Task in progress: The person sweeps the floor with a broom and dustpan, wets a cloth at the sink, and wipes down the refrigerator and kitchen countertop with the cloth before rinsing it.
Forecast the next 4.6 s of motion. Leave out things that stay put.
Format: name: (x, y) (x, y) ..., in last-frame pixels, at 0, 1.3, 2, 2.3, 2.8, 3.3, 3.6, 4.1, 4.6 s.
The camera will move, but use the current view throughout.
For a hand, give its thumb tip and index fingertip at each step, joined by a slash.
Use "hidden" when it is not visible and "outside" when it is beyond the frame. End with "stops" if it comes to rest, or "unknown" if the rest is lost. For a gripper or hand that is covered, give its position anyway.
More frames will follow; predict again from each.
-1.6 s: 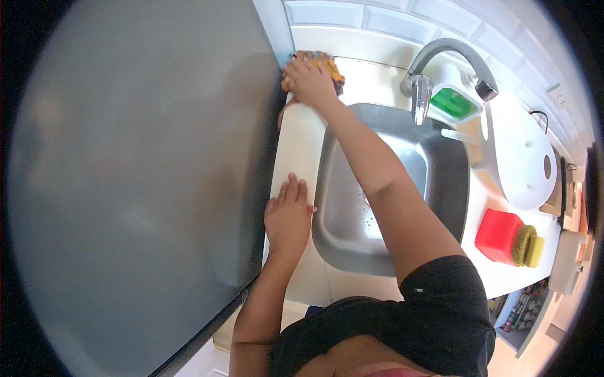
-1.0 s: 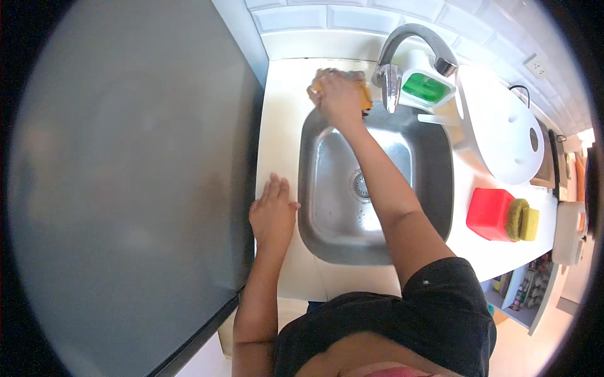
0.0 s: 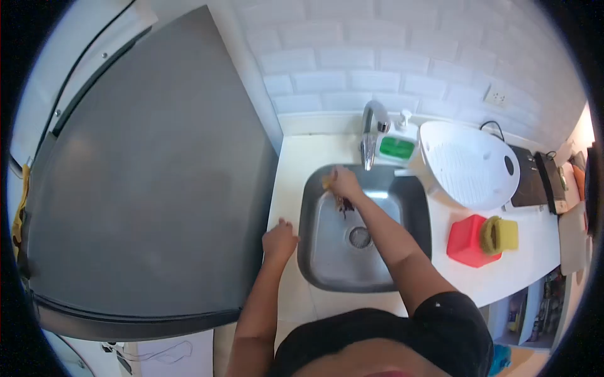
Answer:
orange and maroon patterned cloth: (340, 193) (288, 118) (349, 151) (351, 139) (313, 148) (350, 193) (353, 193) (366, 196) (363, 201)
left hand: (297, 237)/(287, 225) (294, 237)/(287, 222) (296, 237)/(287, 221) (295, 238)/(287, 220) (294, 237)/(286, 220) (326, 210)/(316, 195) (360, 181)/(355, 177) (367, 183)/(362, 178) (374, 180)/(375, 177)
right hand: (329, 179)/(334, 173) (287, 124)/(282, 118) (335, 148)/(339, 146) (342, 143)/(344, 143) (315, 153)/(312, 148) (347, 187)/(343, 178) (364, 163)/(359, 166) (365, 159)/(361, 162) (360, 172)/(355, 171)

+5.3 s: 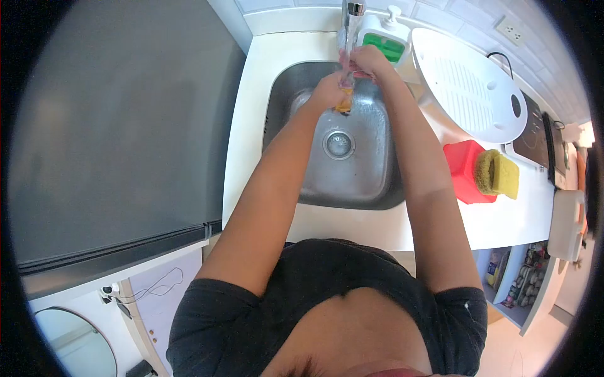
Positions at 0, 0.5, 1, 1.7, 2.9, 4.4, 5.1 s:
orange and maroon patterned cloth: (344, 99) (346, 126) (335, 141) (333, 132) (348, 93) hidden (309, 129)
left hand: (350, 92)/(346, 83) (353, 112)/(348, 103) (354, 110)/(358, 106) (341, 105)/(337, 102) (350, 94)/(345, 88) (335, 98)/(335, 108) (293, 93)/(301, 97)
right hand: (339, 50)/(344, 63) (362, 102)/(333, 104) (319, 135)/(319, 131) (321, 135)/(322, 124) (345, 65)/(352, 76) (307, 133)/(309, 123) (323, 144)/(327, 139)

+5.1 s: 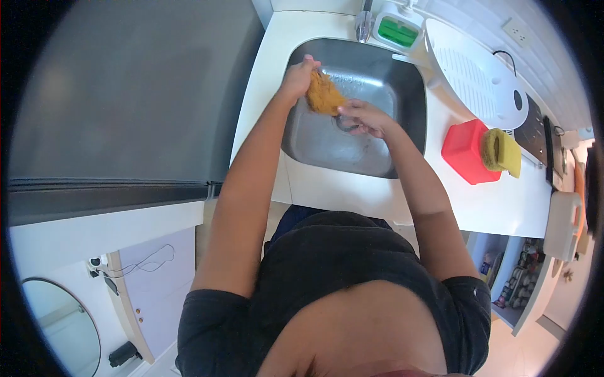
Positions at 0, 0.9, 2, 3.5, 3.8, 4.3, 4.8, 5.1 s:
orange and maroon patterned cloth: (325, 94) (353, 97) outside (116, 84) outside outside (194, 39) (152, 133)
left hand: (314, 58)/(319, 66) (313, 116)/(303, 104) (256, 106)/(253, 99) (256, 120)/(256, 115) (262, 122)/(261, 117) (251, 121)/(250, 115) (257, 141)/(257, 131) (278, 150)/(275, 133)
right hand: (338, 107)/(341, 107) (361, 66)/(344, 71) unknown

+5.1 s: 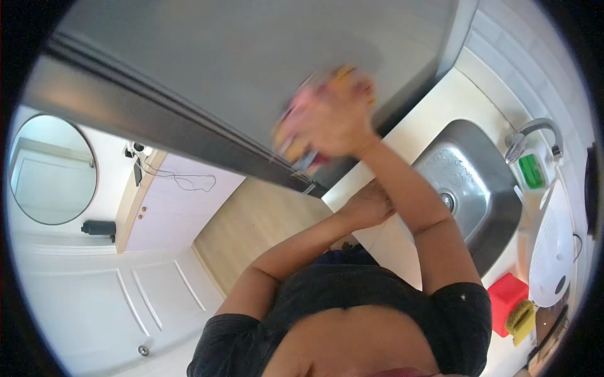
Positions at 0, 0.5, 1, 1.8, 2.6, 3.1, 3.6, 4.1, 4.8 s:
orange and maroon patterned cloth: (316, 115) (302, 154) (366, 110) (422, 83) (270, 153) (306, 200) (353, 190) (374, 192) (473, 100)
left hand: (396, 208)/(404, 191) (391, 229)/(400, 219) (387, 199)/(395, 190) (368, 202)/(372, 198) (287, 261)/(291, 260) (291, 277)/(295, 278) (291, 268)/(295, 266) (328, 247)/(332, 246) (410, 198)/(416, 196)
right hand: (302, 124)/(287, 108) (286, 169)/(261, 167) (372, 98)/(388, 82) (427, 69)/(424, 65) (260, 148)/(291, 122) (308, 209)/(320, 191) (336, 190)/(343, 173) (356, 195)/(363, 176) (461, 94)/(466, 84)

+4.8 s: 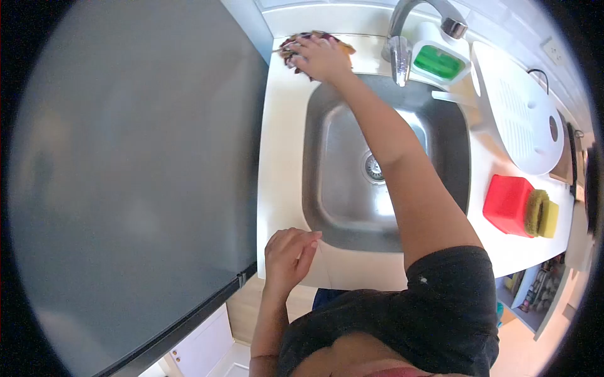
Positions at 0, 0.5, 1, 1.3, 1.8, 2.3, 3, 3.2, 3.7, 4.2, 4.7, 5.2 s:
orange and maroon patterned cloth: (314, 53) (365, 60) (392, 50) (454, 80) (413, 95) (277, 167) (281, 180) (282, 237) (352, 257) (444, 252) (521, 241) (519, 237)
left hand: (313, 241)/(317, 235) (326, 252)/(327, 246) (302, 266)/(304, 262) (311, 262)/(315, 259) (293, 256)/(296, 253) (266, 247)/(269, 241) (253, 247)/(255, 241) (251, 242)/(254, 236) (314, 226)/(315, 212) (418, 247)/(420, 235) (488, 241)/(494, 227) (513, 228)/(541, 179)
right hand: (296, 62)/(294, 45) (357, 68)/(362, 57) (397, 60)/(391, 46) (455, 82)/(456, 66) (406, 110)/(408, 92) (271, 184)/(270, 161) (263, 209)/(262, 187) (271, 272)/(263, 256) (336, 278)/(333, 261) (430, 282)/(437, 265) (522, 260)/(529, 251) (536, 238)/(560, 209)

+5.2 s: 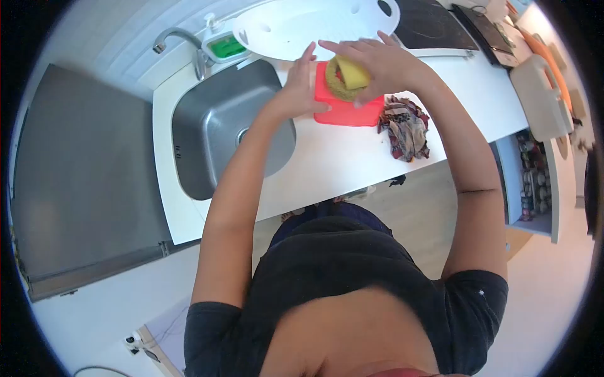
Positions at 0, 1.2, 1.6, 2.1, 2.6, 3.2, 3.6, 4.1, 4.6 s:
red plastic container: (345, 100) (204, 134) (150, 97) (147, 90) (146, 90) (144, 91) (145, 91) (133, 92) (147, 87)
stack of yellow sponges: (347, 76) (259, 104) (250, 113) (223, 117) (169, 79) (179, 70) (176, 71) (181, 69) (181, 69)
left hand: (329, 106)/(310, 46) (191, 149)/(189, 122) (145, 110)/(126, 85) (148, 95)/(141, 79) (150, 95)/(141, 80) (151, 94)/(143, 81) (152, 94)/(144, 80) (157, 86)/(150, 77) (214, 41)/(198, 26)
right hand: (361, 93)/(327, 41) (236, 116)/(259, 79) (225, 123)/(249, 88) (206, 129)/(218, 93) (167, 89)/(156, 64) (177, 78)/(161, 61) (179, 80)/(166, 64) (192, 90)/(186, 82) (285, 65)/(281, 60)

